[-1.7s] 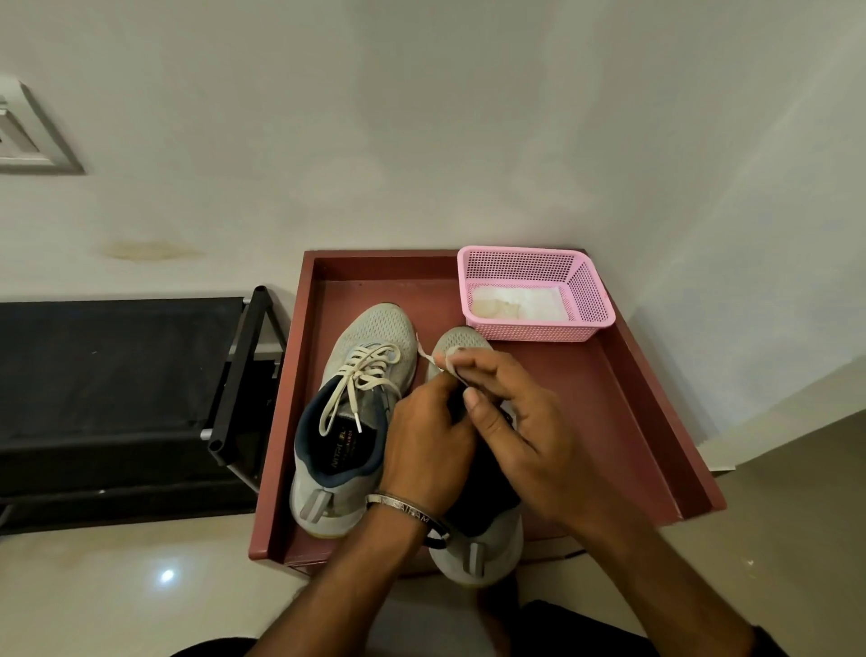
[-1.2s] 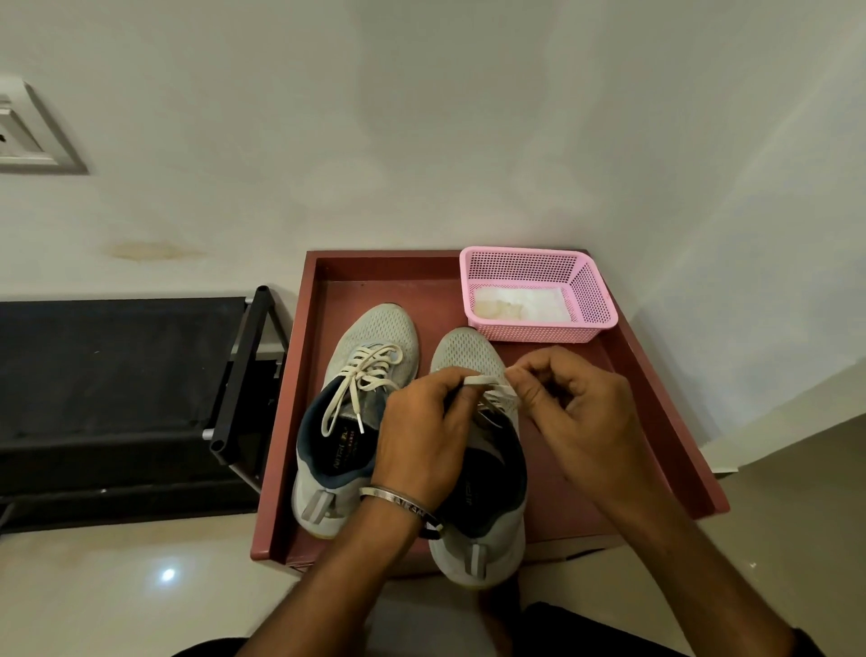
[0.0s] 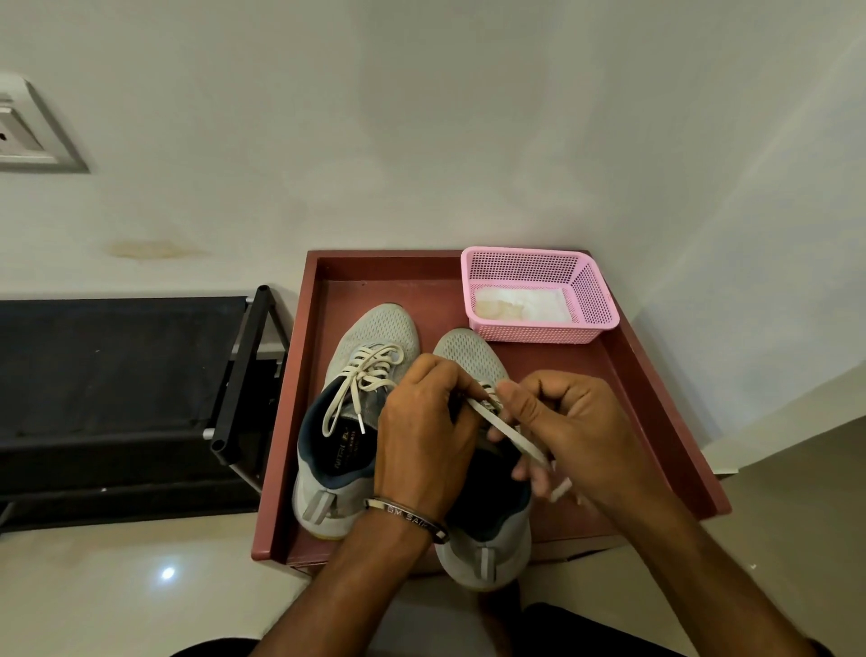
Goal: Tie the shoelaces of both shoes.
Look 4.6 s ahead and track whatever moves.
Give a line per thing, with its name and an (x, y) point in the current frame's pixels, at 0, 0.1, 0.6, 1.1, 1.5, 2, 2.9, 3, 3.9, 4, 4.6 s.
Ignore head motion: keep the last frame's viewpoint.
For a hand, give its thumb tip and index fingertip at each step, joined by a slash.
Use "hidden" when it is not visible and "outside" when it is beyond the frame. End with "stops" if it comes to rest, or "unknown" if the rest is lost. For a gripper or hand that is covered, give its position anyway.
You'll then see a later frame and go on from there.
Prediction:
left hand: (470, 396)/(473, 400) (468, 397)/(473, 399) (476, 399)/(488, 402) (478, 398)/(494, 398) (477, 399)/(495, 396) (482, 393)/(487, 384) (408, 368)/(354, 291) (421, 373)/(377, 302) (490, 424)/(488, 411) (494, 423)/(495, 393) (459, 374)/(437, 354)
right hand: (501, 390)/(502, 415) (501, 396)/(506, 381) (501, 399)/(497, 358) (519, 375)/(510, 384) (548, 349)/(527, 330) (511, 383)/(514, 403) (505, 406)/(517, 423) (504, 406)/(515, 421) stops

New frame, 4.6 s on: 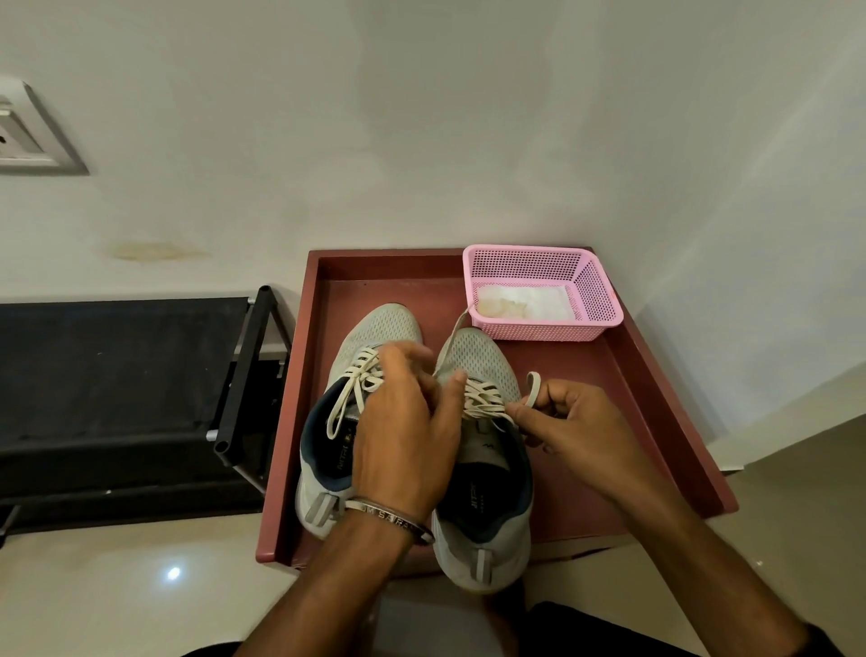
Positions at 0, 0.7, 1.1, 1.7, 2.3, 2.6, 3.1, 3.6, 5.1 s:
left hand: (463, 373)/(441, 353) (457, 391)/(446, 374) (474, 403)/(439, 412) (470, 384)/(476, 390) (478, 390)/(486, 387) (496, 399)/(498, 409) (477, 379)/(479, 407) (483, 394)/(492, 391) (478, 397)/(478, 391)
right hand: (508, 406)/(514, 417) (514, 404)/(518, 414) (513, 408)/(520, 417) (523, 381)/(521, 388) (530, 372)/(528, 375) (477, 369)/(464, 355) (542, 384)/(552, 378) (488, 407)/(481, 401) (491, 411)/(478, 404)

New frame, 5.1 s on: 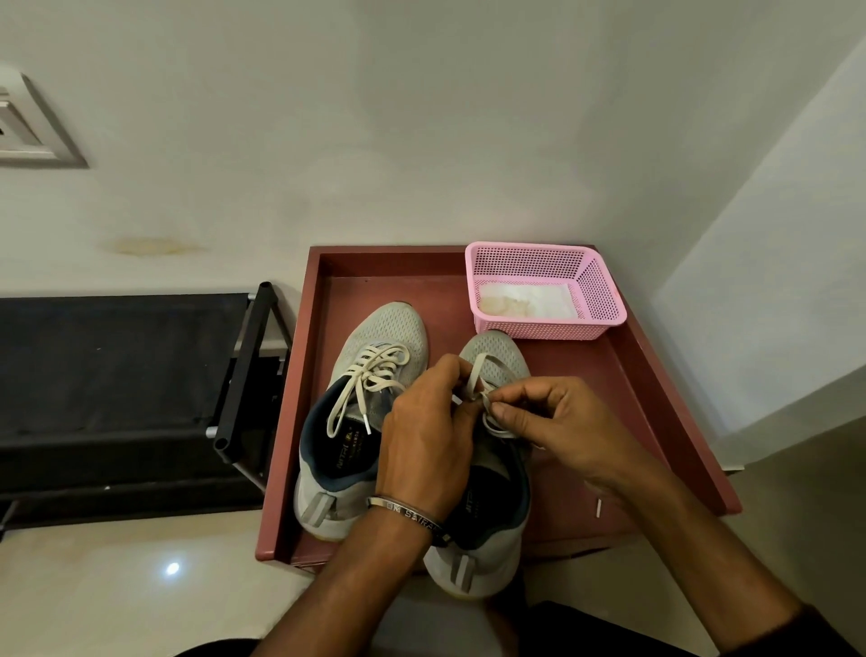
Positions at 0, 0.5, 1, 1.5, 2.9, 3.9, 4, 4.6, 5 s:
left hand: (481, 394)/(481, 389) (486, 397)/(487, 390) (490, 400)/(502, 391) (506, 397)/(514, 397) (512, 396)/(500, 410) (488, 401)/(492, 388) (485, 402)/(489, 383) (481, 393)/(479, 388) (486, 393)/(480, 390)
right hand: (494, 409)/(481, 402) (498, 391)/(486, 374) (502, 385)/(496, 369) (526, 388)/(522, 374) (506, 365)/(503, 339) (493, 399)/(483, 396) (493, 402)/(484, 406) (501, 393)/(487, 395) (501, 398)/(493, 375)

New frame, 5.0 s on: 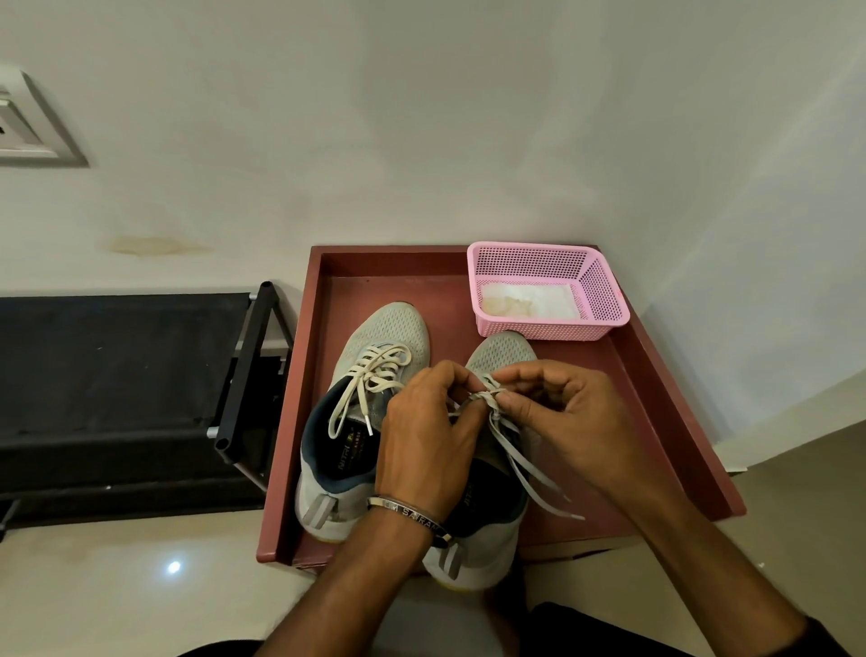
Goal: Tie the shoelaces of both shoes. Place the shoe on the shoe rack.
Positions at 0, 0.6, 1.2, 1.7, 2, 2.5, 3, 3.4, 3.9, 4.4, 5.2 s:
grey sneaker with white laces: (357, 410) (357, 410) (357, 410) (357, 410) (355, 407) (347, 410) (346, 420) (348, 432) (349, 422) (344, 368) (179, 193)
grey sneaker with white laces: (490, 452) (492, 447) (492, 440) (482, 437) (470, 435) (460, 423) (456, 431) (451, 445) (451, 435) (448, 372) (398, 196)
left hand: (488, 395)/(482, 392) (489, 420)/(476, 421) (491, 425)/(481, 387) (454, 420)/(477, 385) (430, 430)/(455, 398) (427, 414)/(444, 378) (451, 430)/(449, 390) (405, 502)/(381, 467) (400, 486)/(380, 485) (391, 460)/(388, 458) (236, 329)/(262, 340)
right hand: (503, 400)/(495, 376) (529, 391)/(526, 388) (527, 396)/(540, 365) (501, 397)/(514, 368) (487, 396)/(496, 366) (483, 391)/(482, 365) (476, 412)/(466, 376) (425, 542)/(438, 499) (415, 507)/(432, 502) (420, 470)/(416, 460) (277, 398)/(318, 386)

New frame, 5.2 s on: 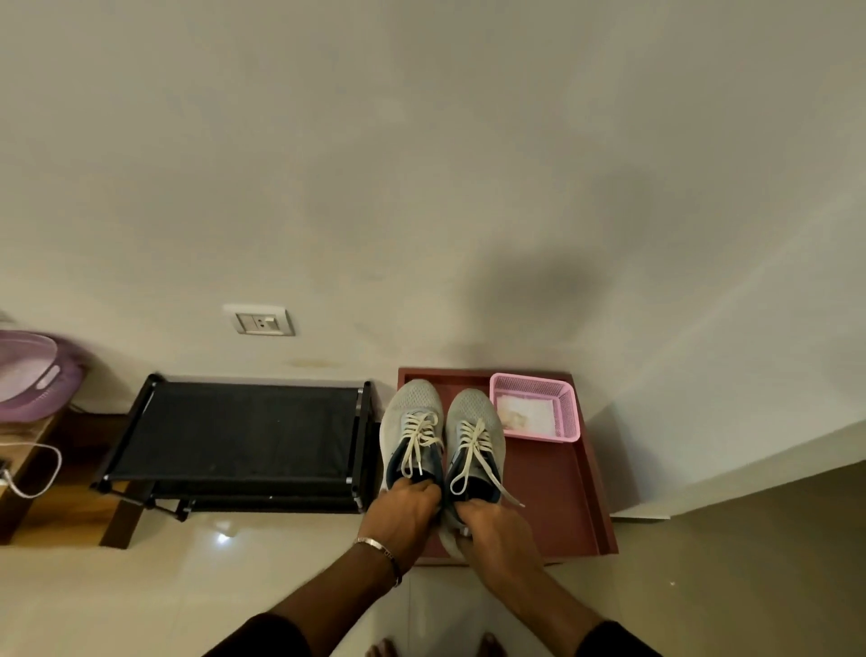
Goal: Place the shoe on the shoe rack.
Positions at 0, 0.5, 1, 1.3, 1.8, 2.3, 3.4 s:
grey sneaker with white laces: (411, 452) (391, 423) (290, 444) (185, 486) (129, 539) (155, 560) (234, 500)
grey sneaker with white laces: (474, 462) (463, 434) (363, 440) (264, 473) (195, 528) (210, 556) (257, 507)
left hand: (434, 502)/(434, 498) (421, 483)/(414, 478) (315, 512)/(311, 514) (217, 546)/(216, 553) (142, 607)/(137, 603) (165, 620)/(161, 615) (236, 502)/(237, 493)
right hand: (449, 526)/(452, 518) (430, 501)/(442, 501) (339, 519)/(347, 514) (245, 545)/(252, 539) (174, 607)/(165, 592) (198, 623)/(190, 612) (266, 507)/(266, 498)

